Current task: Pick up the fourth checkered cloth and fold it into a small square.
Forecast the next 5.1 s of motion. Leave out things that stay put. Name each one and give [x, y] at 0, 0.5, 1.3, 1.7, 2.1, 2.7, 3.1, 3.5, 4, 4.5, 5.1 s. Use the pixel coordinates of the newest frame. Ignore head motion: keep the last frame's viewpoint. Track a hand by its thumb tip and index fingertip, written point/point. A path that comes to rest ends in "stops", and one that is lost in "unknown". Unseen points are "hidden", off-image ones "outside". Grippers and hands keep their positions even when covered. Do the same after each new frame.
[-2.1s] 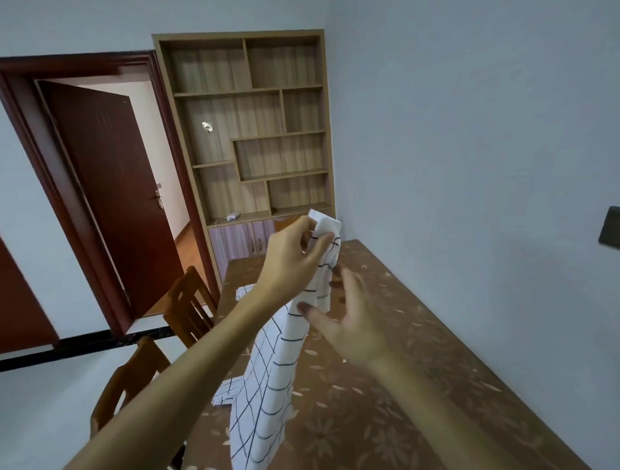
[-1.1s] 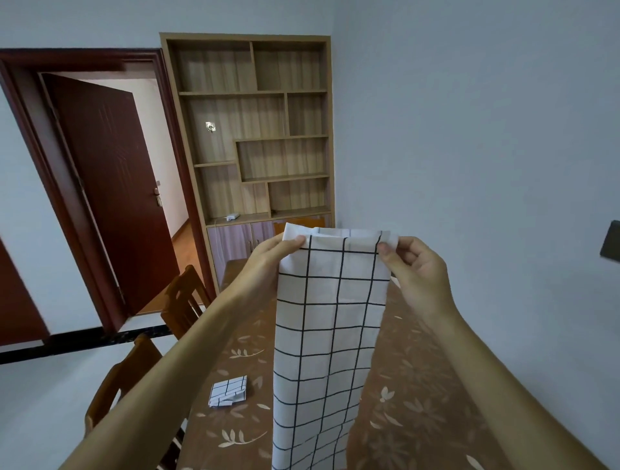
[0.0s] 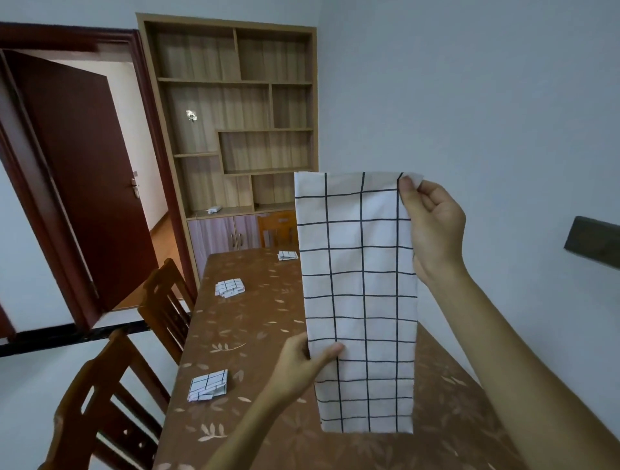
white checkered cloth: [360, 302] [348, 328] [341, 341] [329, 350] [321, 326] [322, 327] [317, 352] [310, 330] [317, 303] [320, 337] [313, 329]
left hand: [338, 343]/[340, 337] [309, 252]/[319, 245] [279, 249]/[296, 242] [278, 244]/[289, 250] [279, 245]/[273, 212] [279, 262]/[289, 253] [267, 264]/[280, 264] [280, 267]/[277, 250] [279, 264]/[286, 248] [279, 273]/[291, 256] [262, 254]/[281, 264]
right hand: [406, 180]/[403, 181] [398, 200]/[392, 202] [389, 249]/[375, 249] [385, 240]/[365, 249] [349, 268]/[349, 262] [356, 267]/[350, 261] [370, 265]/[355, 270] [357, 265]/[349, 238] [348, 273]/[345, 265] [359, 276]/[354, 260] [371, 254]/[356, 249]

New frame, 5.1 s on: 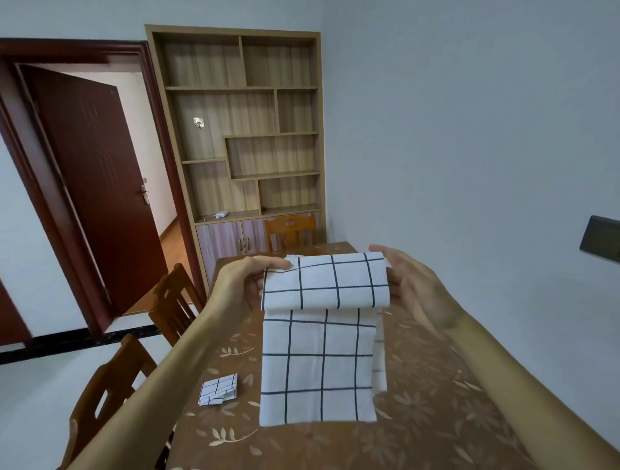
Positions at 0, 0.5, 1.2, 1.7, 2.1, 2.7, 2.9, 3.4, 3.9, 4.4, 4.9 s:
white checkered cloth: [323, 334] [342, 312] [336, 289] [338, 291] [333, 279] [319, 286] [302, 293] [322, 317] [338, 322] [349, 324] [351, 312]
left hand: [270, 259]/[290, 269] [324, 307]/[320, 274] [296, 276]/[297, 258] [292, 282]/[292, 264] [287, 263]/[288, 257] [282, 279]/[283, 275] [283, 285]/[288, 285] [301, 263]/[317, 276] [318, 292]/[321, 292] [314, 314]/[318, 285] [302, 314]/[307, 284]
right hand: [379, 258]/[364, 253] [359, 283]/[361, 248] [380, 278]/[382, 251] [390, 253]/[393, 274] [392, 239]/[384, 257] [385, 258]/[406, 241] [311, 352]/[314, 283] [344, 285]/[338, 271] [359, 275]/[370, 240] [379, 281]/[369, 271] [381, 282]/[375, 267]

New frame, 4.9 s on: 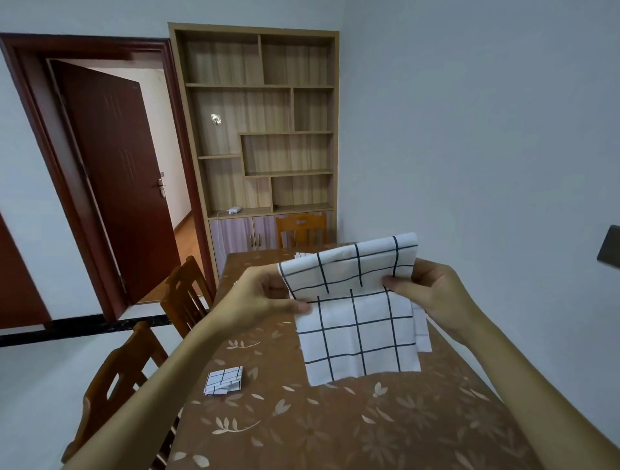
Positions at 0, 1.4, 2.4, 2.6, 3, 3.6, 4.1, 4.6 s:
white checkered cloth: [356, 310] [341, 321] [346, 310] [347, 314] [336, 301] [346, 289] [348, 296] [352, 324]
left hand: [307, 309]/[313, 280] [329, 318]/[325, 292] [337, 310]/[340, 298] [338, 325]/[339, 303] [325, 314]/[324, 297] [308, 282]/[316, 289] [311, 292]/[322, 280] [311, 285]/[303, 317]
right hand: [387, 282]/[382, 267] [354, 297]/[356, 277] [363, 289]/[362, 302] [366, 281]/[381, 316] [360, 292]/[360, 297] [371, 302]/[367, 292] [387, 296]/[374, 285] [387, 299]/[409, 324]

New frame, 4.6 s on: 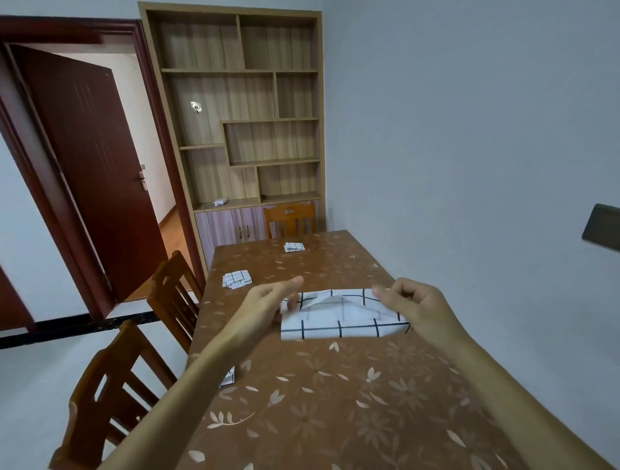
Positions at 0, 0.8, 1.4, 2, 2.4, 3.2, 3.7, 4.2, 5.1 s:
white checkered cloth: [343, 314] [371, 381] [385, 367] [406, 390] [402, 400] [405, 419] [408, 419] [407, 420] [392, 452]
left hand: [300, 276]/[292, 309] [368, 358]/[344, 373] [380, 349]/[382, 371] [385, 369]/[398, 372] [396, 392]/[378, 381] [388, 416]/[385, 413] [391, 417]/[389, 412] [387, 404]/[392, 415] [388, 468]/[379, 440]
right hand: [378, 287]/[401, 311] [393, 341]/[390, 334] [389, 364]/[383, 360] [420, 372]/[417, 377] [414, 399]/[407, 373] [408, 400]/[403, 403] [408, 405]/[402, 406] [403, 417]/[402, 413] [413, 464]/[400, 446]

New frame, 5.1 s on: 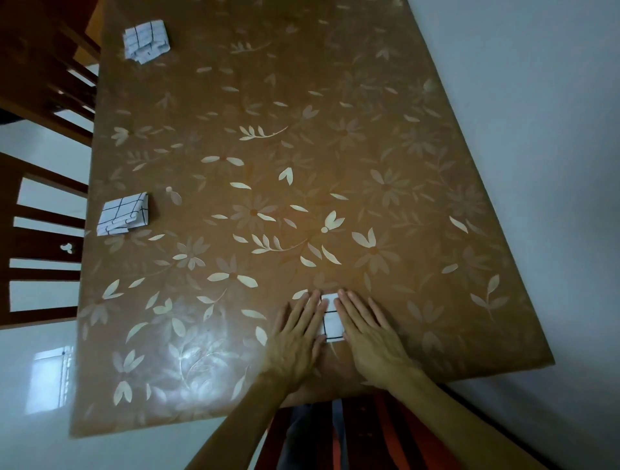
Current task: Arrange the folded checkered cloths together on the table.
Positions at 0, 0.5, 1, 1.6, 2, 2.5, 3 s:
white checkered cloth: [331, 317] [329, 317] [324, 327] [324, 327] [324, 327] [324, 327] [327, 324]
left hand: [320, 336]/[319, 303] [309, 344]/[306, 317] [241, 371]/[248, 344] outside outside [250, 388]/[271, 372] [298, 333]/[316, 323]
right hand: [348, 338]/[344, 308] [348, 341]/[350, 301] [302, 381]/[300, 342] outside outside [291, 456]/[308, 416] [305, 364]/[334, 341]

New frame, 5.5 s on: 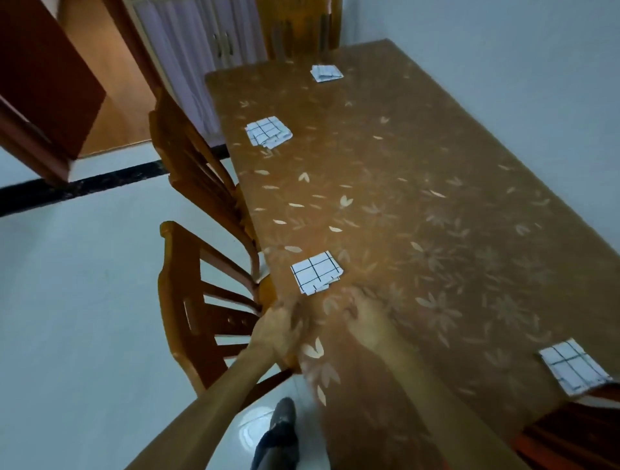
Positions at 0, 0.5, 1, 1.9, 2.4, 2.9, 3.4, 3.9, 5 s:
white checkered cloth: [317, 272] [312, 276] [305, 299] [311, 294] [317, 293] stops
left hand: [304, 315]/[302, 299] [313, 293]/[307, 284] [295, 310]/[292, 302] [297, 309]/[293, 303] [162, 403]/[173, 396] outside [35, 258]/[41, 239] [106, 161]/[116, 153] [210, 98]/[222, 99]

